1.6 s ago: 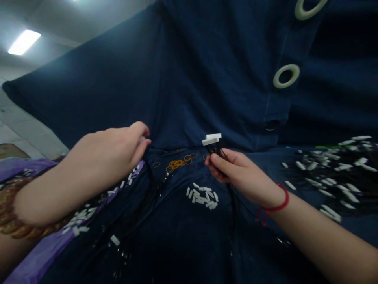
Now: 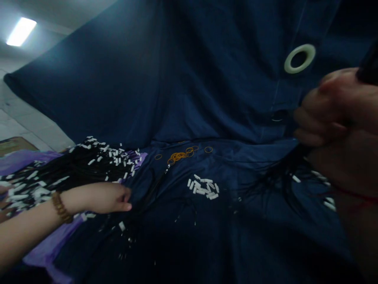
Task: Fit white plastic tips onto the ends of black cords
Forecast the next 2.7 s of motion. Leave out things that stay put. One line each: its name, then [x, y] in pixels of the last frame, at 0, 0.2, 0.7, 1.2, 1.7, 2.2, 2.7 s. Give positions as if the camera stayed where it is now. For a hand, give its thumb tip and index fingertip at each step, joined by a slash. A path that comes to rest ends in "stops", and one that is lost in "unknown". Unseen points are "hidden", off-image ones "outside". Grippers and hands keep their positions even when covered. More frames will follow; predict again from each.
bundle of black cords with white tips: [304, 150] [314, 112] [261, 151] [280, 149] [245, 151] [273, 146] [239, 156]
left hand: [129, 213]/[120, 217] [123, 213]/[118, 219] [121, 211]/[124, 213] [242, 140]/[243, 133] [231, 138]/[226, 131] [177, 171]/[172, 171] [190, 149]/[189, 162]
right hand: [321, 90]/[326, 94] [282, 112]/[272, 127] [229, 155]/[233, 162] [236, 158]/[236, 143] [225, 156]/[218, 169] [252, 127]/[248, 131] [216, 151]/[209, 150]

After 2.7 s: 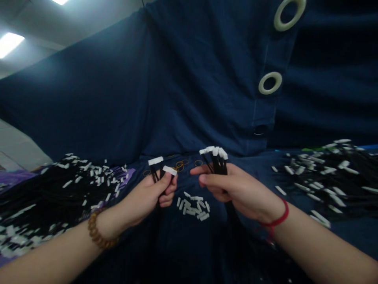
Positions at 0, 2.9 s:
bundle of black cords with white tips: [223, 180] [212, 158]
left hand: [175, 172]/[174, 185] [99, 119]/[150, 110]
right hand: [200, 176]/[193, 173] [215, 171]/[217, 182]

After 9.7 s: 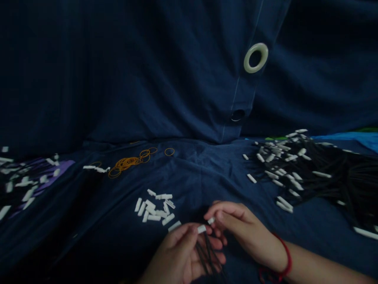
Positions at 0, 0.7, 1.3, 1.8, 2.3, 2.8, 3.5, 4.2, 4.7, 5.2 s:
black multi-strand cord with white connector: [208, 252] [206, 250] [203, 253] [206, 257] [206, 259] [204, 259] [203, 255] [201, 250] [200, 254] [202, 252]
small white plastic tip: [211, 220] [212, 221] [212, 232] [208, 233] [206, 237] [208, 234] [202, 231] [198, 225] [200, 230] [200, 228]
left hand: [202, 224]/[213, 231] [202, 231]/[198, 233] [201, 230]/[199, 232] [206, 238]/[197, 238] [205, 236]/[202, 229] [203, 238]/[206, 231] [199, 234]/[203, 224] [196, 226]/[200, 216] [201, 232]/[202, 223] [201, 229]/[200, 220]
right hand: [213, 214]/[203, 219] [213, 224]/[206, 221] [216, 232]/[209, 235] [215, 231]/[212, 233] [215, 237]/[215, 243] [217, 227]/[217, 233] [207, 253]/[210, 265] unknown

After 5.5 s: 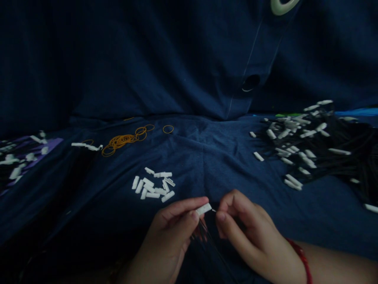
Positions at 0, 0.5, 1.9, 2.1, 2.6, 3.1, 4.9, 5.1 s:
black multi-strand cord with white connector: [205, 233] [206, 234] [209, 242] [204, 239] [203, 239] [203, 244] [200, 242] [204, 241]
small white plastic tip: [204, 209] [205, 209] [209, 216] [206, 213] [205, 212] [206, 213] [202, 208] [204, 211]
left hand: [205, 210]/[205, 201] [205, 211]/[205, 202] [207, 217]/[213, 212] [204, 214]/[208, 208] [203, 213]/[207, 205] stops
right hand: [220, 217]/[220, 222] [219, 216]/[218, 220] [220, 222]/[220, 229] [222, 218]/[220, 216] [250, 245]/[242, 242] [210, 252]/[215, 267] [241, 240]/[238, 246] [223, 233]/[223, 247]

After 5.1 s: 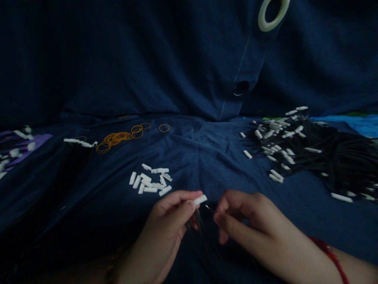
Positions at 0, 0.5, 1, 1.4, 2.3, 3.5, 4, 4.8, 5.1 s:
left hand: [197, 199]/[202, 194] [199, 201]/[202, 197] [200, 201]/[203, 195] [200, 202]/[204, 197] [201, 204]/[206, 201] [199, 203]/[204, 199] [198, 205]/[204, 200] [197, 202]/[200, 198] [197, 204]/[200, 199]
right hand: [217, 216]/[217, 228] [217, 212]/[218, 225] [218, 210]/[219, 227] [216, 210]/[218, 228] [229, 216]/[214, 194] [240, 228]/[229, 229] unknown

